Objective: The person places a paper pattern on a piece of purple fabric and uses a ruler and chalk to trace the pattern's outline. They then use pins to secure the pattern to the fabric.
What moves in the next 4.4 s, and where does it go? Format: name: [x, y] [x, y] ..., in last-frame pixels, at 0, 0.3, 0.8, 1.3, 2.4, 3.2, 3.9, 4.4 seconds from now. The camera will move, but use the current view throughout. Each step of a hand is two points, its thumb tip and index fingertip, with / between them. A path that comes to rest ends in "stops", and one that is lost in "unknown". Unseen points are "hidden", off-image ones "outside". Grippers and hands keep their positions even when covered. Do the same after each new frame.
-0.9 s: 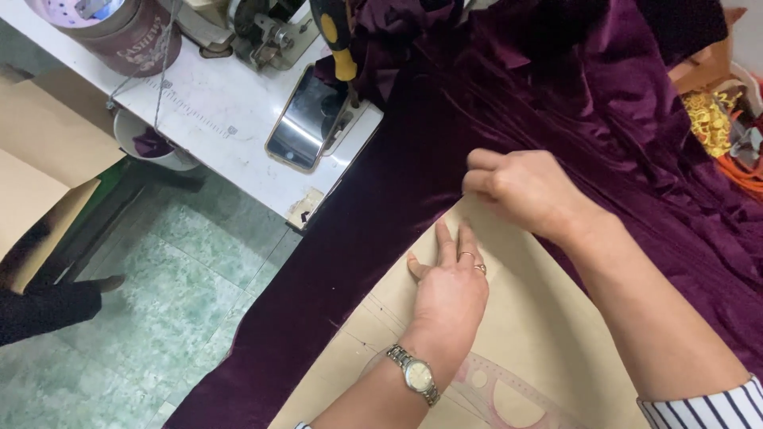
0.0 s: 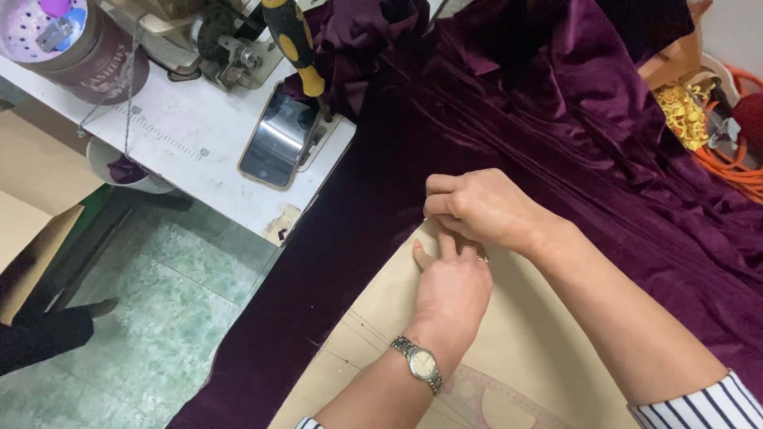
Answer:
small white tailor's chalk: hidden hidden [439, 205] hidden [495, 163] [477, 193] [479, 203] [653, 425]
left hand: [466, 275]/[469, 264] [462, 277]/[469, 265] [462, 274]/[480, 244] [464, 269]/[478, 243] [460, 266]/[479, 227] [471, 272]/[471, 221] [468, 275]/[468, 219] [475, 283]/[476, 220]
right hand: [444, 216]/[447, 218] [446, 209]/[445, 218] [455, 204]/[458, 205] [468, 185]/[471, 190] [506, 167]/[505, 165] [487, 198]/[482, 187] [488, 205]/[485, 202] outside/[652, 422]

